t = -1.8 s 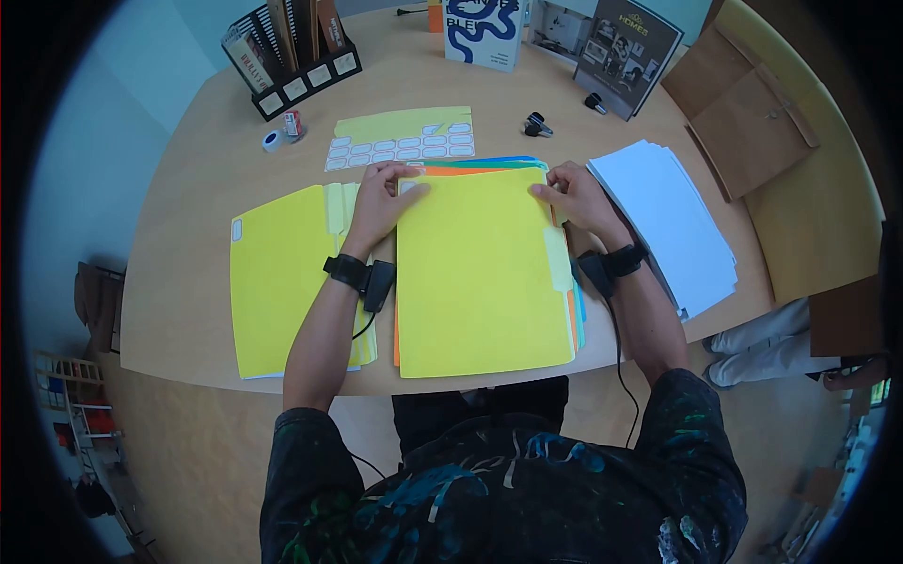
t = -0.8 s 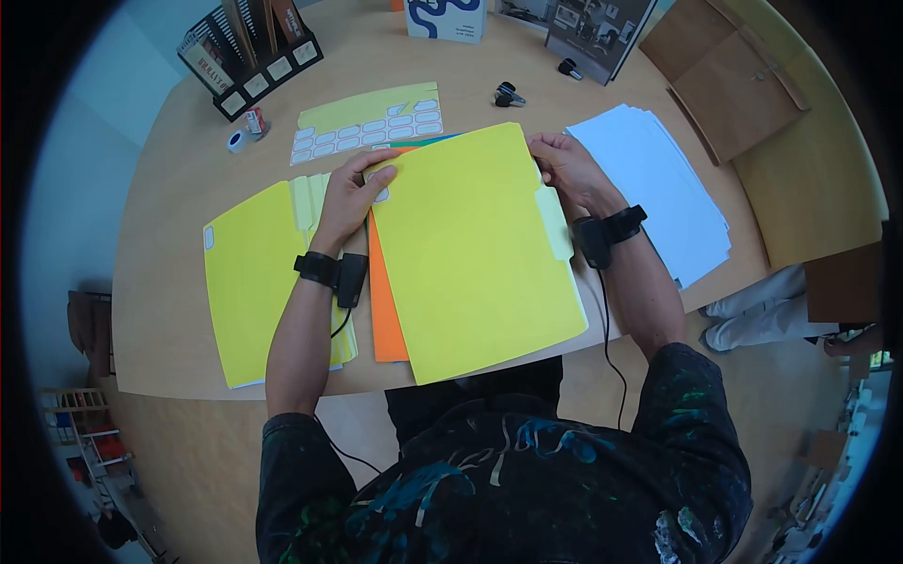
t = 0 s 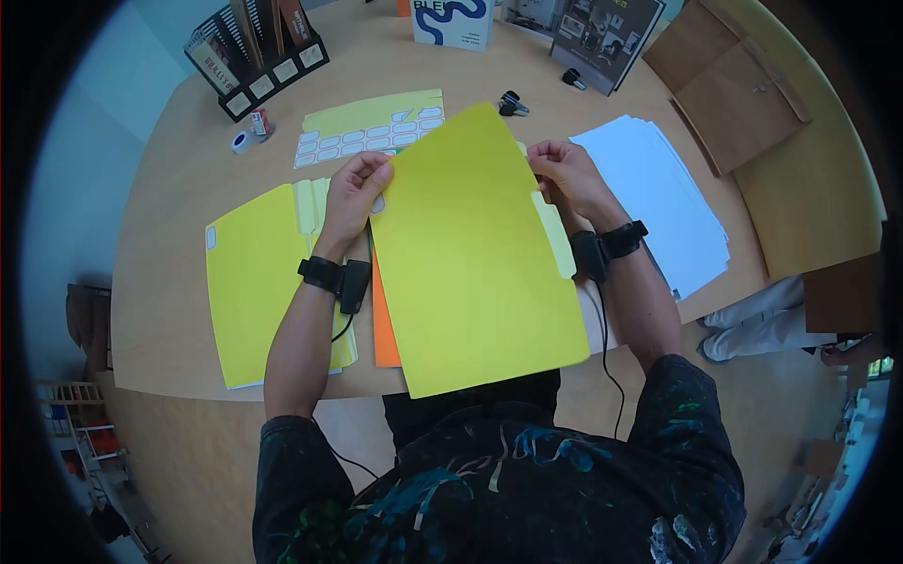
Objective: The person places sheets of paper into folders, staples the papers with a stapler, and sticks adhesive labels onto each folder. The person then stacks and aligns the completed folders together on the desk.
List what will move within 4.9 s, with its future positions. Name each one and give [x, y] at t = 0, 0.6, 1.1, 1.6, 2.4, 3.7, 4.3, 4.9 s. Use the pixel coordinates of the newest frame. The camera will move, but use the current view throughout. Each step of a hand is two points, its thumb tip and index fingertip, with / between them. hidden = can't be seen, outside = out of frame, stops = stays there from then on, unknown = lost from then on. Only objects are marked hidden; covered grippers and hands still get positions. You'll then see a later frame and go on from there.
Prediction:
yellow file folder: [476, 259] [392, 275] [376, 281] [342, 275] [346, 280] stops
white paper sheets: [660, 200] [662, 203] [584, 136] [437, 248] [446, 271] [457, 272] stops
small black stapler: [512, 104] [512, 104] [512, 104] [512, 104] [512, 104] [398, 145] [526, 108] [515, 114]
left hand: [385, 170]/[391, 160] [332, 161]/[345, 161] [318, 169]/[332, 168] [308, 168]/[322, 166] [335, 159]/[346, 161] [357, 159]/[363, 161] [371, 147]/[374, 150] [369, 164]/[370, 168]
right hand: [527, 159]/[527, 162] [588, 155]/[594, 147] [577, 133]/[575, 114] [517, 313]/[499, 309] [479, 312]/[447, 253] [393, 169]/[402, 141] [510, 119]/[525, 102] [496, 203]/[486, 168]

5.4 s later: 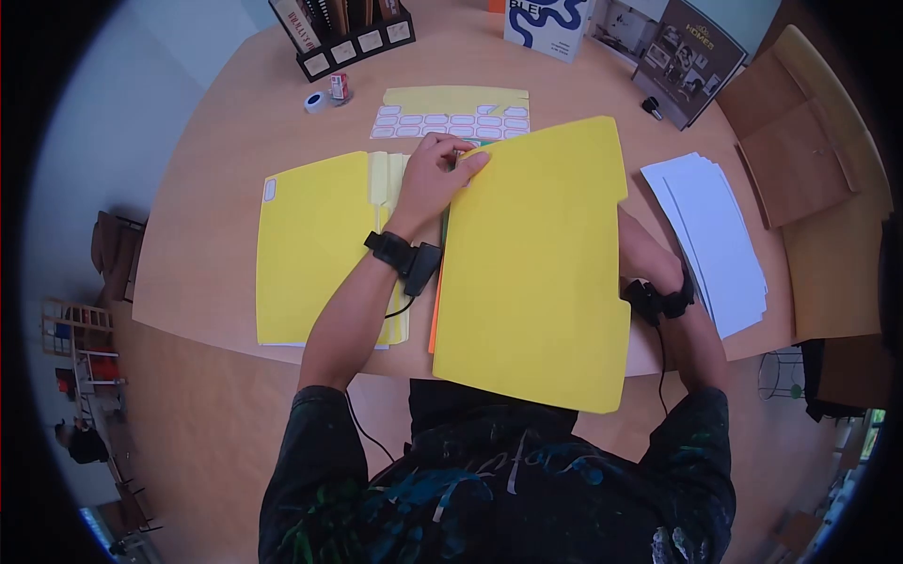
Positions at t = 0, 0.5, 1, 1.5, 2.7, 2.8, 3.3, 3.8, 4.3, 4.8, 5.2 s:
yellow file folder: [533, 268] [529, 272] [532, 268] [538, 267] [422, 254] [420, 256] [420, 255] [429, 257] [525, 267] [527, 261] [525, 259]
small black stapler: [604, 132] [604, 132] [604, 132] [604, 132] [606, 130] [605, 131] [492, 159] [606, 131] stops
left hand: [479, 155]/[472, 153] [481, 165]/[478, 157] [476, 171]/[477, 152] [480, 169]/[482, 158] [444, 137]/[460, 140] [419, 196]/[436, 194] [471, 80]/[479, 86] [456, 139]/[463, 140] [471, 161]/[468, 137] stops
right hand: [574, 240]/[565, 205] [563, 247]/[565, 187] [588, 243]/[581, 202] [591, 225]/[585, 179] [596, 137]/[614, 118] [596, 139]/[611, 128] [496, 173]/[504, 151] [598, 138]/[613, 137] [598, 142]/[617, 135] [516, 130]/[512, 106] [501, 135]/[489, 113]

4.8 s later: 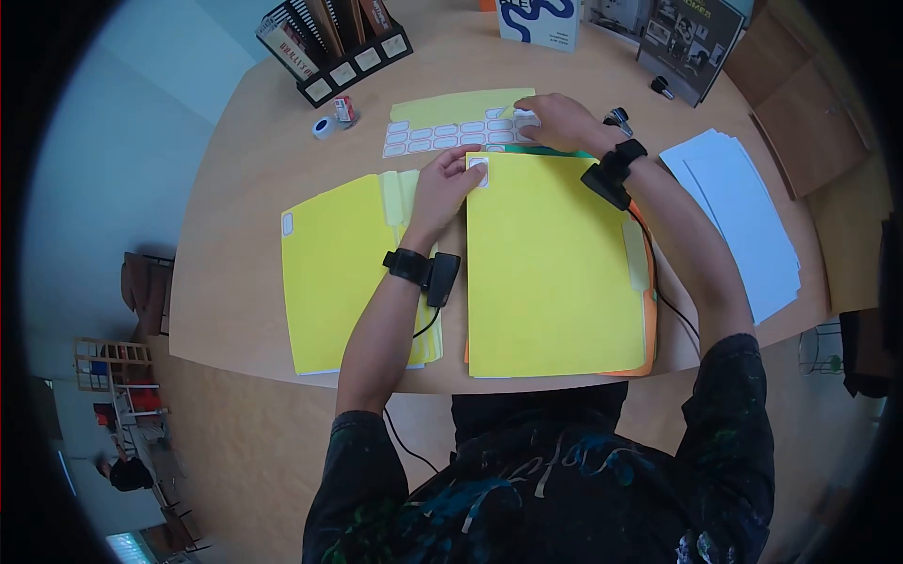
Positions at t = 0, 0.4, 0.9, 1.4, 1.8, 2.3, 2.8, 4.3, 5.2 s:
yellow file folder: [555, 264] [551, 263] [555, 271] [557, 271] [554, 266] [450, 199] [353, 270] [296, 288] [296, 288]
orange file folder: hidden hidden hidden hidden hidden [586, 273] [586, 273] [551, 258] [557, 265]
left hand: [483, 167]/[479, 148] [480, 170]/[480, 150] [470, 159]/[478, 151] [487, 167]/[487, 153] [483, 154]/[484, 148] [321, 120]/[335, 120] [289, 206]/[291, 206] [481, 161]/[473, 146] [489, 165]/[497, 163]
right hand: [526, 130]/[520, 106] [512, 137]/[497, 116] [478, 183]/[495, 155] [527, 147]/[528, 141] [609, 154]/[606, 156] [613, 159]/[610, 160] [609, 167]/[609, 161] [605, 177]/[610, 160] [646, 137]/[635, 143]

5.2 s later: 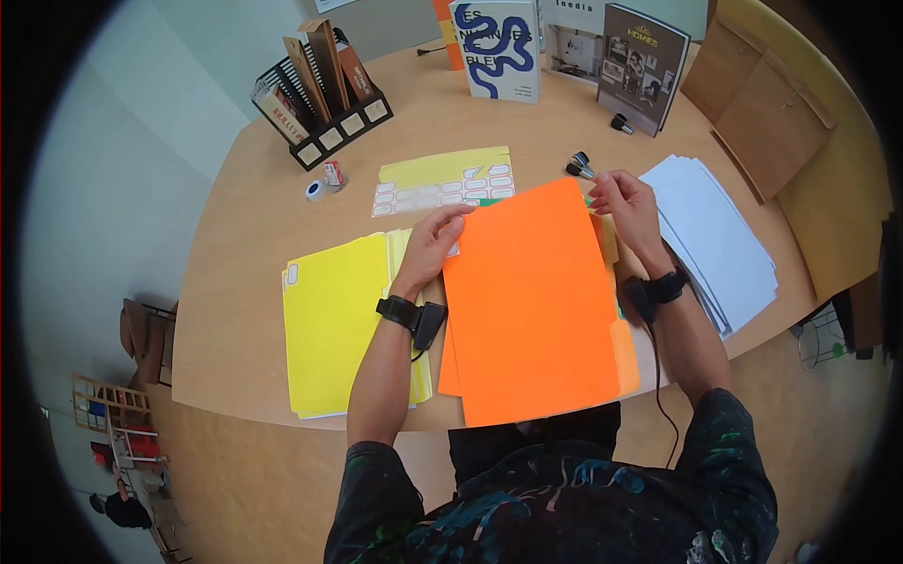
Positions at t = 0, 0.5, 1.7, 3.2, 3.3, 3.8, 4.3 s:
orange file folder: [533, 306] [470, 315] [469, 316] [439, 318] stops
white paper sheets: [713, 240] [708, 240] [590, 190] [537, 315] stops
small black stapler: [580, 166] [580, 166] [580, 166] [580, 166] [580, 166] [581, 160] [490, 200]
left hand: [463, 221]/[470, 219] [417, 210]/[432, 211] [395, 252]/[411, 246] [394, 240]/[411, 235] [395, 235]/[413, 231] [387, 225]/[409, 212] [394, 221]/[415, 218]
right hand: [601, 177]/[593, 184] [652, 204]/[674, 205] [615, 212]/[604, 201] [552, 338]/[527, 273] [552, 334]/[528, 266] [573, 161]/[587, 140] [489, 216]/[489, 194]

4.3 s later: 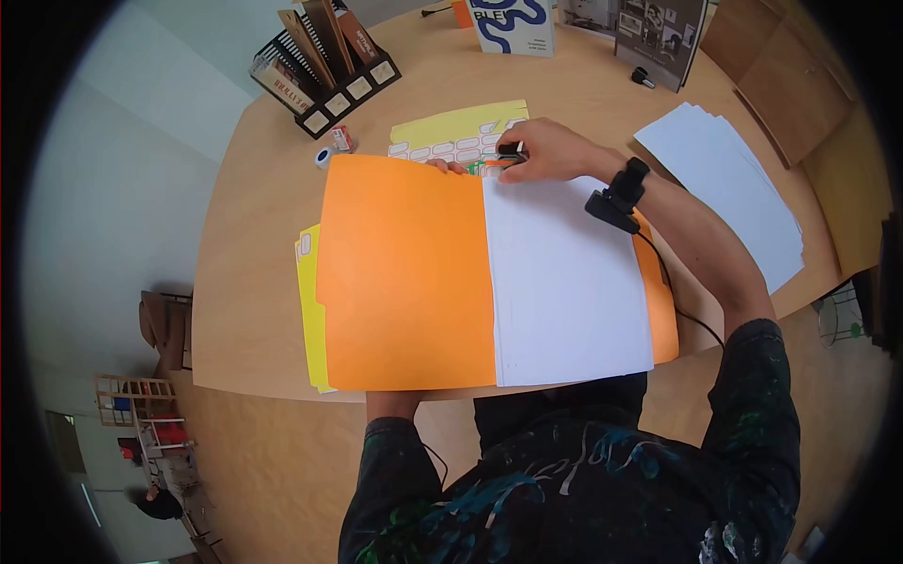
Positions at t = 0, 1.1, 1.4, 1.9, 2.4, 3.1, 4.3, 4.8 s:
orange file folder: [461, 279] [461, 280] [459, 279] [462, 278] [548, 256] [572, 269] [563, 286] [549, 282]
white paper sheets: [569, 279] [569, 279] [566, 274] [569, 273] [622, 294] hidden hidden hidden
small black stapler: [509, 154] [601, 118] stops
left hand: [408, 181]/[430, 176] [422, 184]/[441, 179] [433, 174]/[449, 170] [461, 171]/[469, 166] [486, 173]/[486, 166] [490, 180]/[490, 172] [487, 178]/[488, 172] [496, 190]/[492, 185]
right hand: [509, 170]/[508, 148] [595, 196]/[579, 148] [596, 275]/[572, 219] [598, 269]/[572, 216] [603, 273]/[576, 215] [630, 188]/[624, 159] [498, 202]/[503, 172] [514, 157]/[529, 162]

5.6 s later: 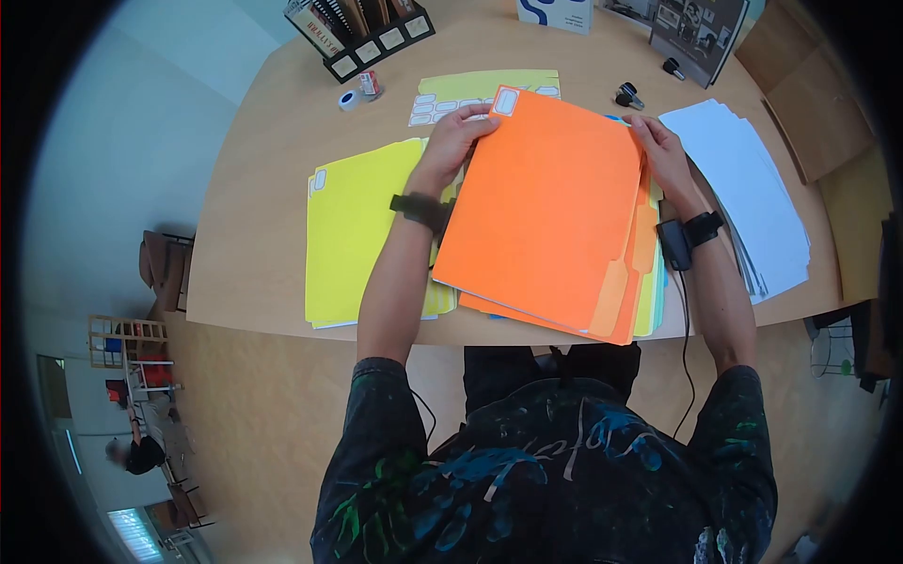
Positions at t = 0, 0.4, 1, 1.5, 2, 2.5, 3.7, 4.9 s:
orange file folder: [547, 214] [442, 169] [367, 230] [356, 224] stops
orange file folder: [543, 319] [543, 319] [543, 319] [543, 319] [557, 231] [571, 215] [580, 220] [493, 223]
white paper sheets: [741, 193] [741, 193] [741, 193] [741, 193] [741, 193] [741, 193] [741, 193] [663, 91]
left hand: [494, 118]/[497, 110] [336, 119]/[348, 109] [312, 186]/[309, 181] [503, 135]/[480, 141] [528, 132]/[500, 132] [516, 110]/[512, 109] [514, 117]/[521, 124] [439, 281]/[426, 261]
right hand: [634, 120]/[624, 119] [633, 124]/[621, 124] [620, 141]/[617, 129] [612, 158]/[613, 135] [610, 160]/[606, 139] [646, 117]/[634, 113] [644, 131]/[640, 127] [663, 149]/[662, 140]

